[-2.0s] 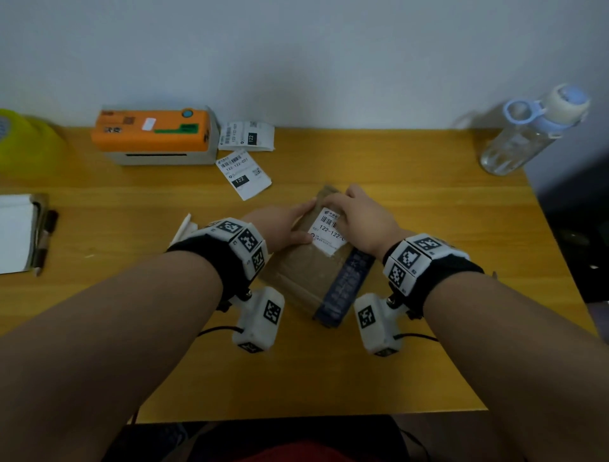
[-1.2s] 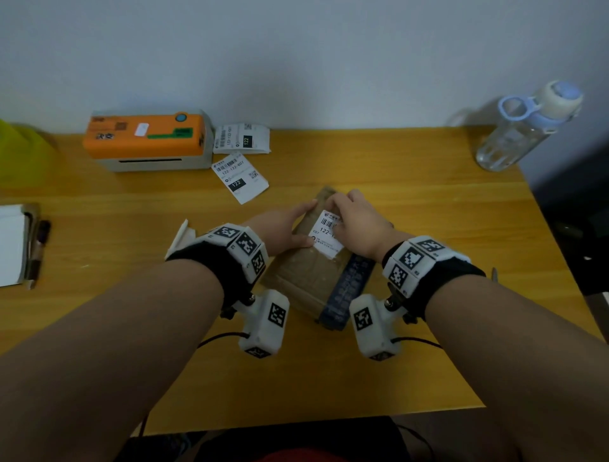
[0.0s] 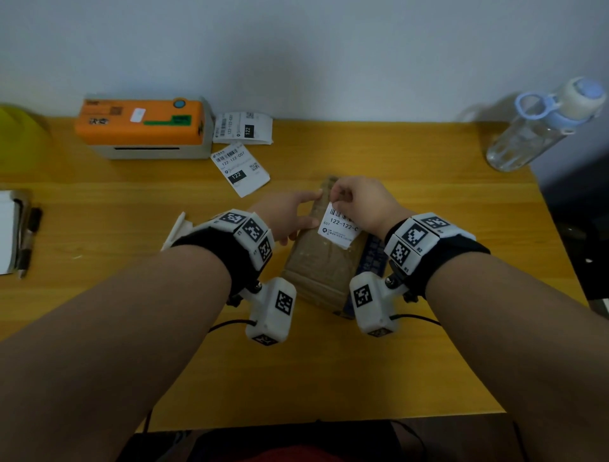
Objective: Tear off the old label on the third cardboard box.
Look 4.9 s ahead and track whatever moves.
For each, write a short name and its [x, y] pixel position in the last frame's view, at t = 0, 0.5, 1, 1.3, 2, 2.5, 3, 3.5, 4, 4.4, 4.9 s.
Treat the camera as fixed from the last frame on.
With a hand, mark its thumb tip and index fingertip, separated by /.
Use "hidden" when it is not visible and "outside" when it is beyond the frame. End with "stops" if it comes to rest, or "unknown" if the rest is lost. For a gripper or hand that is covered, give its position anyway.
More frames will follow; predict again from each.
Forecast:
brown cardboard box with blue tape: [335, 250] [337, 248] [334, 248] [337, 250] [336, 249] [338, 249] [335, 247] [338, 247] [339, 247] [358, 249] [355, 240]
torn white shipping label: [339, 226] [339, 223] [337, 226] [340, 224] [336, 226] [337, 225] [334, 227] [337, 232] [343, 233] [351, 230] [358, 224]
left hand: [319, 220]/[320, 189] [317, 218]/[319, 188] [317, 217]/[320, 186] [319, 218]/[321, 187] [320, 217]/[322, 186] [318, 218]/[320, 188] [317, 217]/[319, 187] [317, 217]/[320, 186] [318, 217]/[320, 186] [346, 248]/[338, 200] [337, 232]/[340, 194]
right hand: [337, 201]/[330, 202] [342, 195]/[336, 190] [329, 196]/[333, 199] [335, 199]/[335, 197] [341, 200]/[334, 199] [336, 207]/[328, 191] [336, 200]/[326, 187] [350, 217]/[345, 211] [357, 223]/[357, 219] [360, 215]/[353, 208] [377, 213]/[359, 208]

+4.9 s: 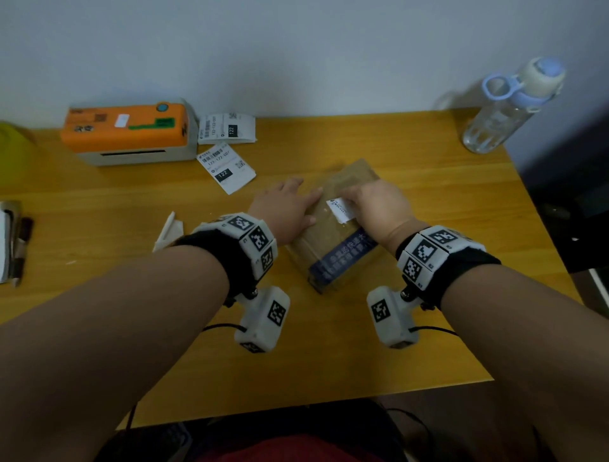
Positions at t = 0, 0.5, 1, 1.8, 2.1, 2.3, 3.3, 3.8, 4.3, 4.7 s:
brown cardboard box with blue tape: [339, 225] [337, 209] [336, 203] [326, 185] [325, 184] [327, 185] [330, 186] [329, 185] [329, 186] [334, 185]
torn white shipping label: [341, 210] [340, 202] [350, 190] [344, 195] [346, 194] [349, 195] [360, 209] [372, 201] [355, 205] [400, 179]
left hand: [321, 217]/[322, 182] [326, 229]/[320, 166] [336, 207]/[322, 167] [320, 194]/[314, 152] [320, 187]/[322, 159] [333, 205]/[325, 162] stops
right hand: [358, 197]/[341, 194] [351, 193]/[344, 195] [345, 188]/[348, 152] [351, 180]/[343, 187] [344, 183]/[352, 192] [342, 191]/[339, 165] [367, 202]/[363, 206] [376, 197]/[373, 167] [357, 196]/[352, 193] [400, 173]/[401, 176]

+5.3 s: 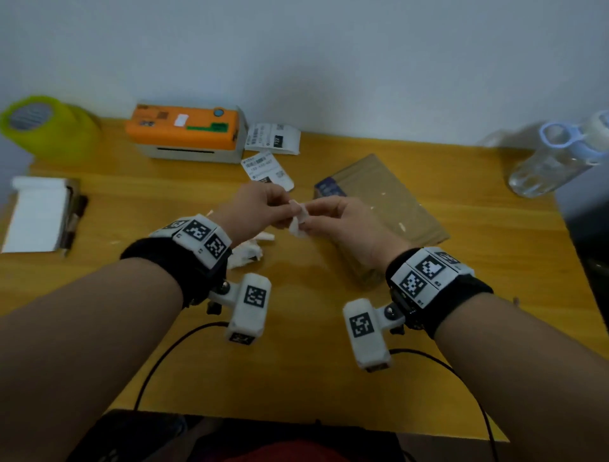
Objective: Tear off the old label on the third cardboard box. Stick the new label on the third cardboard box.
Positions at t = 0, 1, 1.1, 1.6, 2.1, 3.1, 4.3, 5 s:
torn white shipping label: [297, 216] [244, 252] [246, 249] [246, 249] [246, 249] hidden hidden hidden
white shipping label printed 122: [267, 172] [263, 174] [264, 174] [268, 177] [272, 168] [356, 163] [358, 168] [357, 160]
left hand: [299, 205]/[295, 212] [235, 234]/[234, 245] [232, 231]/[232, 237] [233, 177]/[227, 186] [232, 154]/[230, 163] [361, 128]/[372, 135] [373, 114]/[378, 121] [368, 107]/[368, 117]
right hand: [304, 221]/[296, 210] [277, 193]/[278, 179] [278, 186]/[279, 179] [274, 187]/[295, 169] [284, 167]/[283, 171] [371, 142]/[366, 125] [378, 125]/[370, 123] [370, 111]/[361, 119]

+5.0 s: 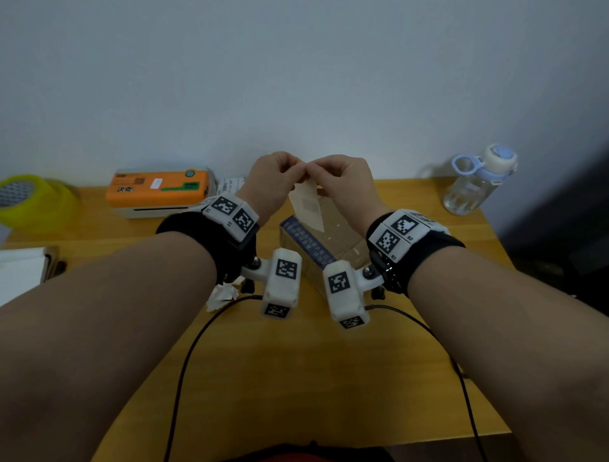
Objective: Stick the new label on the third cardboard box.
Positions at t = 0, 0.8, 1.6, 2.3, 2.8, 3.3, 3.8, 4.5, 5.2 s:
white shipping label printed 122: [306, 202] [301, 199] [311, 205] [302, 211] [304, 207] [300, 211] [311, 206] [318, 211] [320, 209]
left hand: [305, 163]/[307, 170] [290, 182]/[289, 187] [308, 174]/[305, 182] [312, 190]/[307, 196] [307, 178]/[303, 189] [298, 184]/[298, 197] [310, 170]/[308, 183] [295, 186]/[297, 197] [307, 190]/[306, 203]
right hand: [307, 166]/[302, 172] [311, 161]/[308, 169] [321, 176]/[310, 178] [316, 178]/[315, 188] [313, 175]/[307, 183] [307, 169]/[298, 187] [307, 174]/[306, 178] [342, 181]/[340, 186] [330, 187]/[326, 190]

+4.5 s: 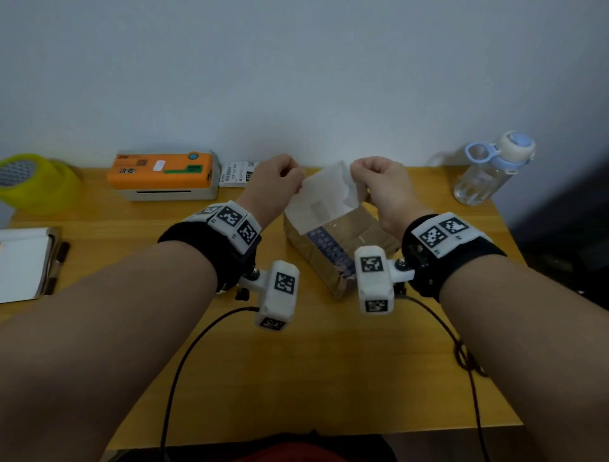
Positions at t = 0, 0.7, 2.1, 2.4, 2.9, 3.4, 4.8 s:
white shipping label printed 122: [324, 196] [326, 194] [311, 180] [310, 182] [331, 185] [335, 182] [327, 196]
translucent label backing paper: hidden hidden hidden hidden [290, 193] [272, 195] [242, 270]
left hand: [301, 170]/[302, 181] [313, 174]/[312, 187] [303, 185]/[302, 188] [294, 186]/[291, 190] [281, 194]/[271, 197] [250, 206]/[247, 213] [242, 262]/[237, 252]
right hand: [350, 165]/[347, 170] [338, 171]/[333, 174] [328, 174]/[331, 186] [330, 174]/[331, 188] [348, 175]/[350, 190] [363, 169]/[363, 183] [346, 180]/[346, 186]

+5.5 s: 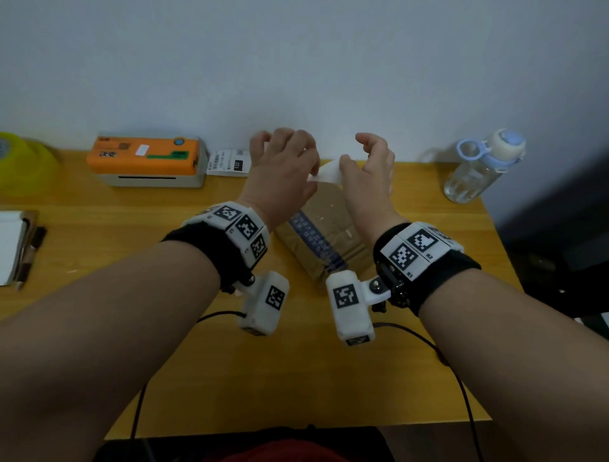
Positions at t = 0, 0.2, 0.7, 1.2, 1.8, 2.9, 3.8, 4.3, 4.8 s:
white shipping label printed 122: [327, 171] [312, 167] [332, 203] [332, 212] [330, 213] [325, 213] [322, 216] [325, 222] [314, 214]
left hand: [313, 181]/[310, 171] [304, 168]/[296, 167] [316, 198]/[315, 202] [318, 203]/[314, 210] [313, 199]/[306, 211] [309, 201]/[301, 213] [309, 204]/[303, 211] [336, 215]/[331, 194] [316, 229]/[294, 190]
right hand: [345, 156]/[356, 135] [365, 146]/[372, 139] [341, 199]/[345, 204] [338, 204]/[350, 220] [338, 203]/[347, 210] [333, 205]/[342, 207] [334, 218]/[332, 193] [335, 221]/[334, 198] [312, 218]/[308, 195]

